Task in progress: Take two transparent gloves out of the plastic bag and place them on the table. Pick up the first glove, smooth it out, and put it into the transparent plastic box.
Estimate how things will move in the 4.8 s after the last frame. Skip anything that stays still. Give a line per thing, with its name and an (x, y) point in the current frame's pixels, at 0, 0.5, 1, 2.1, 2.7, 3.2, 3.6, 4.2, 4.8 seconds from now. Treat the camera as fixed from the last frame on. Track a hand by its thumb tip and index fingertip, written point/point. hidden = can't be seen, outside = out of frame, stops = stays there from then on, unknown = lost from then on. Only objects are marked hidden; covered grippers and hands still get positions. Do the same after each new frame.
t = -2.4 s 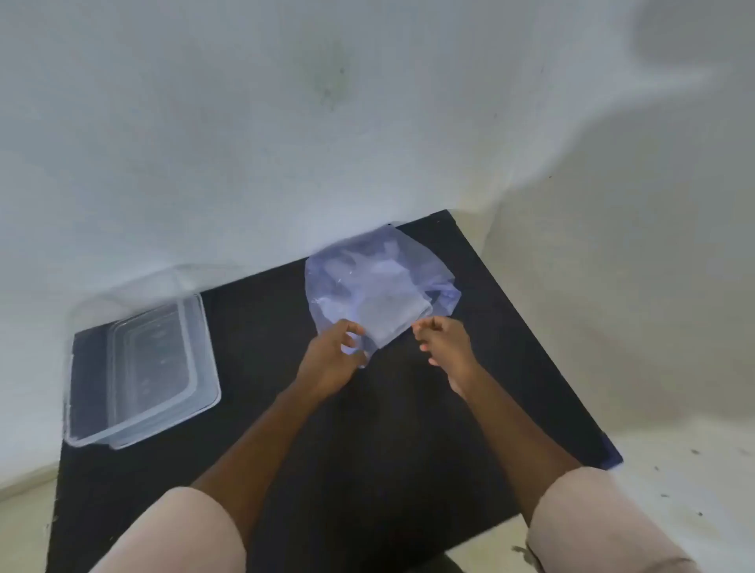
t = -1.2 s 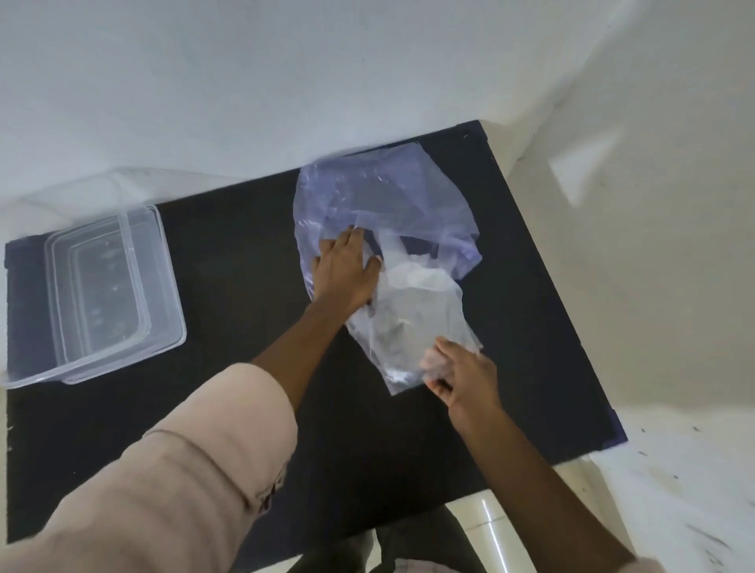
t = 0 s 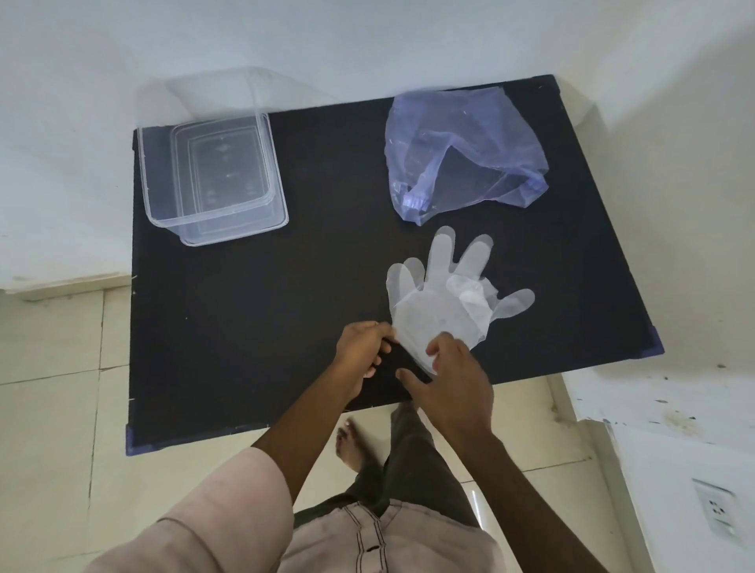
transparent plastic glove: (436, 313) (447, 300) (452, 301) (533, 223) (574, 232) (462, 202) (437, 142) (391, 32) outside
left hand: (393, 332)/(395, 340) (399, 299)/(408, 306) (393, 329)/(385, 315) (431, 387)/(417, 333) (518, 195)/(517, 152) (408, 124)/(409, 134) outside outside outside
right hand: (396, 368)/(428, 350) (432, 318)/(434, 322) (442, 317)/(443, 325) (567, 182)/(566, 200) (538, 163)/(562, 191) (563, 135)/(593, 155) (545, 16)/(556, 32) (442, 152)/(449, 95) outside

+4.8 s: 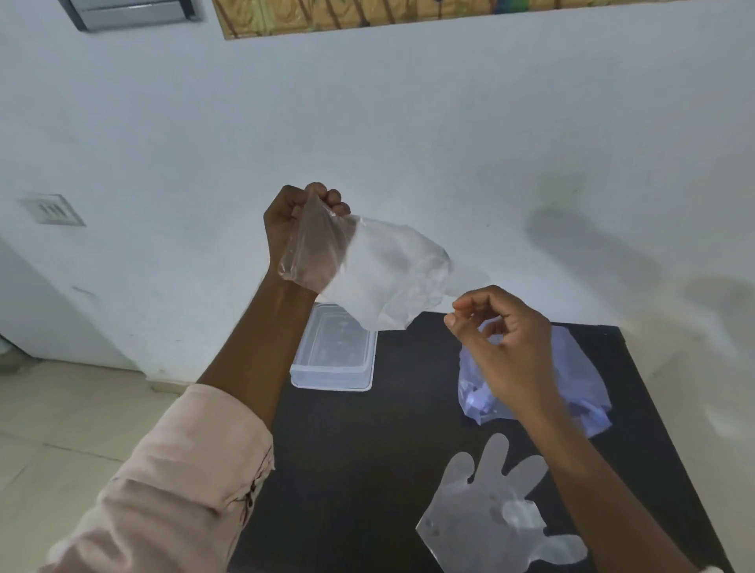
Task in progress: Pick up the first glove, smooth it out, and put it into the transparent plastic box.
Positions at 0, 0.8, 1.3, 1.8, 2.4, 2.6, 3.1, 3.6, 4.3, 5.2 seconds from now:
transparent plastic glove: (375, 267) (323, 253) (311, 284) (303, 346) (302, 369) (314, 398) (307, 442) (316, 444) stops
left hand: (319, 197)/(323, 201) (281, 179)/(273, 183) (280, 229)/(281, 231) (276, 311)/(286, 310) (279, 341)/(285, 338) (274, 416)/(280, 406) (280, 466)/(282, 444) (308, 476)/(309, 450) (313, 491)/(310, 451) (313, 494)/(306, 444)
right hand: (450, 310)/(457, 310) (402, 259)/(394, 254) (304, 328)/(341, 295) (312, 337)/(314, 339) (331, 359)/(330, 361) (317, 432)/(321, 432) (276, 503)/(289, 493) (348, 441)/(344, 437) (359, 449)/(354, 449) (365, 435)/(363, 429)

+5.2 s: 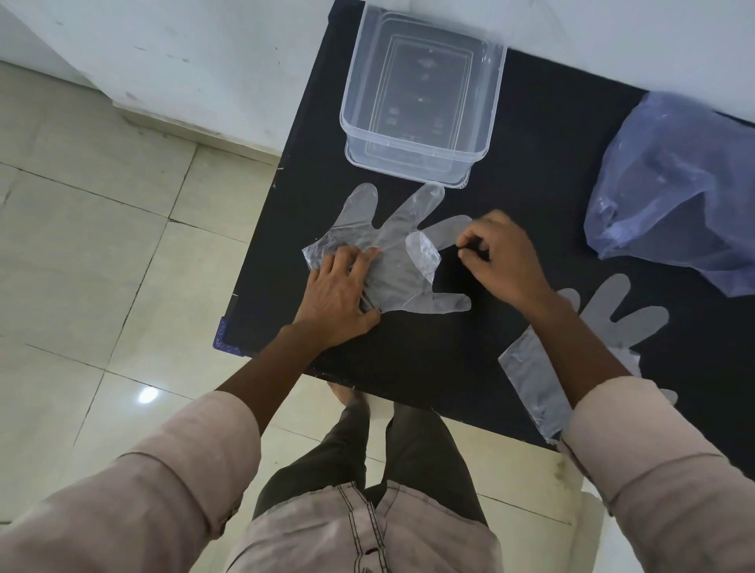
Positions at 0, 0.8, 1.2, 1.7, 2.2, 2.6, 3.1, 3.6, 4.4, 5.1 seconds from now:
transparent plastic glove: (392, 260) (389, 259) (392, 259) (387, 259) (378, 262) (379, 264) (384, 260) (394, 283) (462, 305) (488, 222)
left hand: (383, 310)/(373, 248) (384, 309)/(370, 246) (384, 309)/(370, 246) (351, 266)/(342, 242) (310, 252)/(309, 257) (319, 265)/(315, 274) (321, 252)/(325, 257) (332, 270)/(313, 153) (464, 199)/(490, 176) (473, 67)/(477, 76)
right hand: (460, 254)/(460, 247) (441, 242)/(440, 241) (516, 239)/(512, 228) (443, 289)/(445, 277) (341, 340)/(348, 333) (314, 336)/(353, 312) (363, 315)/(369, 316) (434, 273)/(435, 281) (574, 234)/(576, 224) (630, 142)/(635, 149)

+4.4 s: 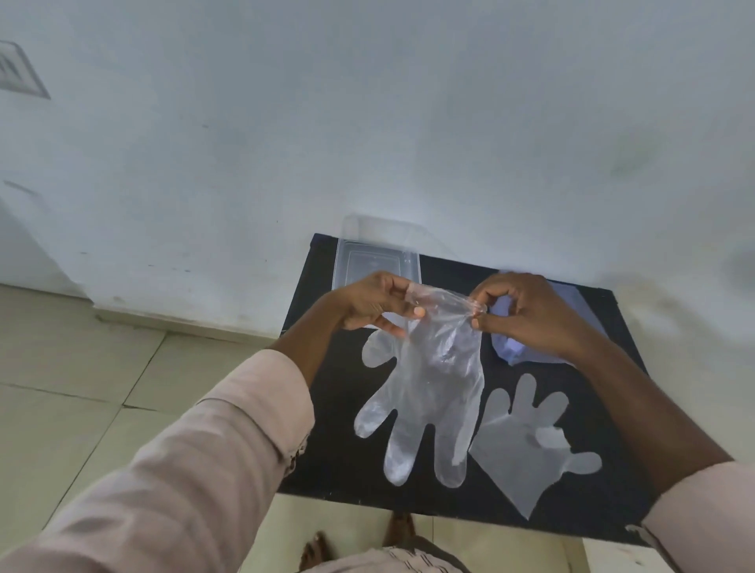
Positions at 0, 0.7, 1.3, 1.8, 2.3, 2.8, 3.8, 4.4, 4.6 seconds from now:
transparent plastic glove: (434, 372) (435, 328) (417, 282) (398, 203) (396, 179) (379, 253) (379, 275) stops
left hand: (421, 318)/(430, 307) (414, 265)/(415, 268) (396, 221)/(398, 229) (368, 159)/(372, 161) (365, 198)/(366, 206) (359, 274)/(356, 279) (364, 288)/(350, 298) (333, 232)/(337, 232) (332, 233)/(337, 232)
right hand: (472, 321)/(471, 316) (482, 287)/(484, 288) (453, 237)/(450, 242) (424, 166)/(420, 165) (417, 208)/(412, 212) (400, 279)/(398, 282) (399, 303)/(406, 308) (356, 272)/(355, 274) (350, 273)/(355, 276)

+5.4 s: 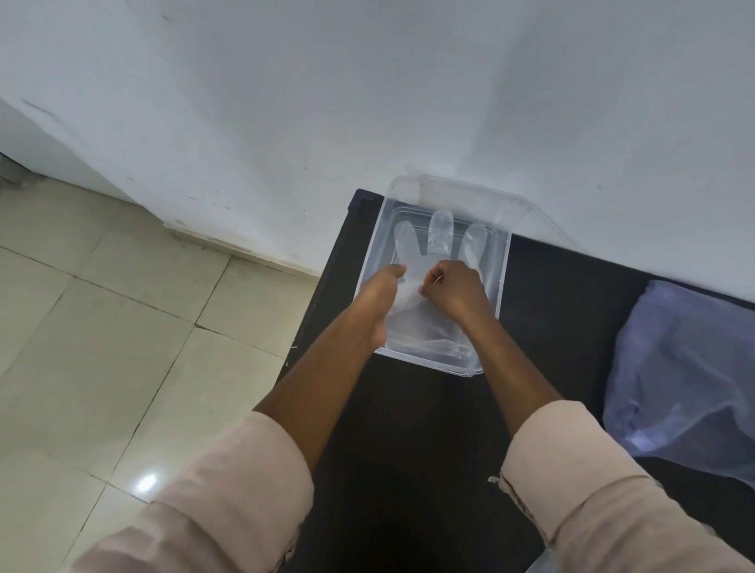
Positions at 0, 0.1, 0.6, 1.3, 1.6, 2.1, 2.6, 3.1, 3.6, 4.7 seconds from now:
transparent plastic glove: (429, 287) (431, 287) (431, 286) (436, 294) (432, 299) (431, 295) (436, 284) (429, 283) (430, 282) (441, 315)
left hand: (405, 265)/(407, 279) (407, 265)/(395, 286) (398, 259)/(384, 276) (390, 248)/(406, 263) (398, 271)/(412, 292) (408, 266)/(401, 263) (395, 275)/(412, 251) (401, 335)/(410, 310) (405, 334)/(406, 303) (465, 324)/(478, 326)
right hand: (424, 287)/(426, 286) (424, 287)/(427, 286) (429, 288)/(427, 286) (425, 274)/(429, 265) (445, 280)/(432, 263) (449, 267)/(441, 259) (433, 316)/(419, 312) (436, 287)/(440, 277) (436, 287)/(457, 257) (518, 341)/(512, 328)

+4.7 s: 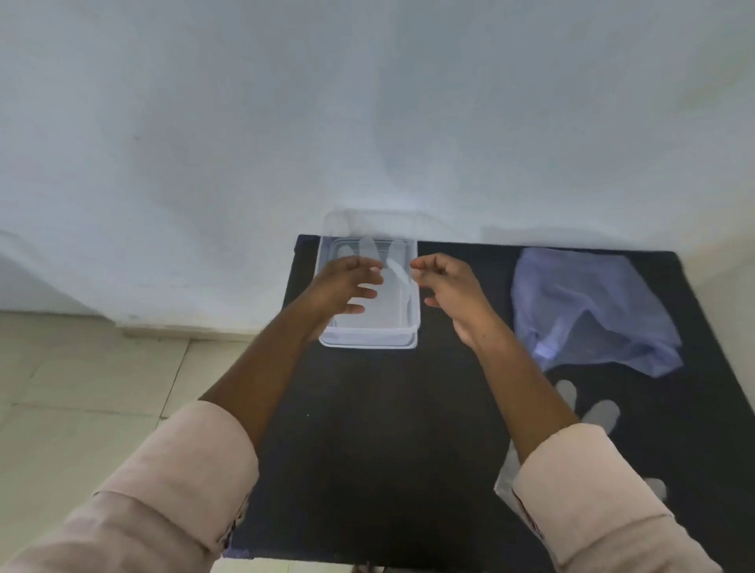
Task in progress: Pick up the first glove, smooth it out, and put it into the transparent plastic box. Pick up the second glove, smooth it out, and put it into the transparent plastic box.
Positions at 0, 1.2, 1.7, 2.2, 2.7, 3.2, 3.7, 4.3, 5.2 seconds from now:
transparent plastic glove: (560, 461) (548, 462) (567, 470) (584, 460) (637, 340) (708, 245) (662, 194) (609, 178) (571, 191)
left hand: (382, 272)/(391, 273) (503, 512)/(512, 510) (539, 511)/(538, 482) (611, 453)/(609, 451) (731, 346)/(729, 341) outside outside outside outside
right hand: (418, 275)/(413, 270) (561, 548)/(566, 556) (606, 544)/(605, 548) (662, 487)/(666, 468) outside outside outside (697, 273)/(690, 265) (644, 299)/(671, 238)

